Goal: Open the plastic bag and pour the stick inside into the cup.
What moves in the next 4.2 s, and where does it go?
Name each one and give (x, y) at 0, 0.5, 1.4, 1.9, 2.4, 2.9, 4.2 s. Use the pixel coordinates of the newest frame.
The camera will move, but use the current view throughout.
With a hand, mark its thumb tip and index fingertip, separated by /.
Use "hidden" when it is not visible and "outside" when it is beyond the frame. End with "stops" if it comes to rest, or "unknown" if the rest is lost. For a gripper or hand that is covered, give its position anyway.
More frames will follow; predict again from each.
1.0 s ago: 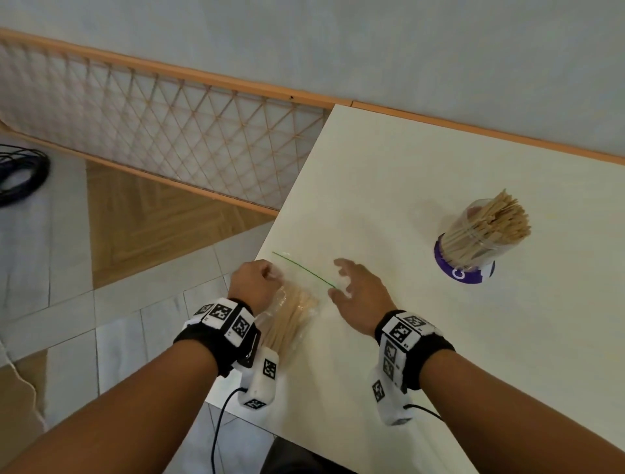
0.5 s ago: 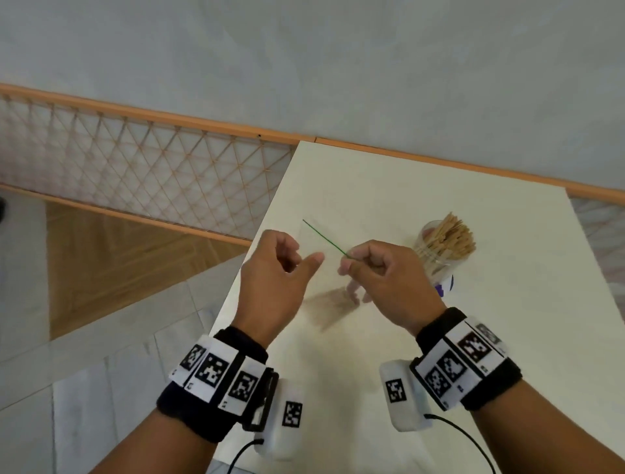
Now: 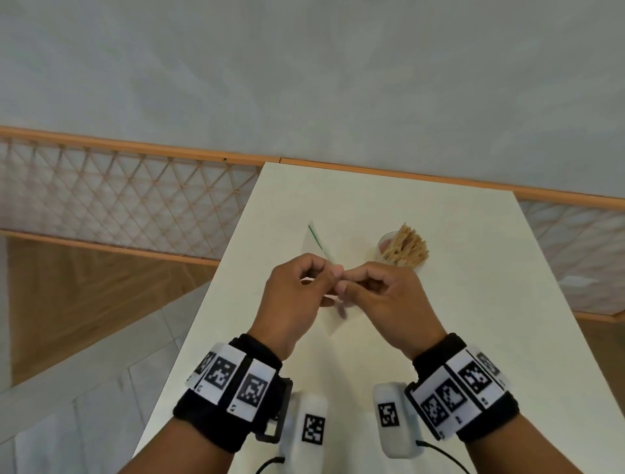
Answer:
clear plastic zip bag with green seal: (327, 259) (375, 279) (400, 245) (412, 223) (385, 229) (382, 224) (339, 270)
bundle of wooden sticks: (338, 312) (373, 299) (388, 248) (394, 243) (376, 237) (376, 234) (432, 218)
left hand: (338, 268)/(338, 279) (361, 270)/(359, 284) (380, 280)/(375, 165) (372, 263)/(381, 253) (379, 264)/(357, 257) (380, 270)/(375, 256) (317, 269)/(324, 294)
right hand: (340, 282)/(338, 284) (403, 268)/(408, 280) (419, 205)/(399, 210) (439, 184)/(448, 182) (392, 246)/(383, 218) (395, 233)/(384, 227) (519, 125)/(490, 165)

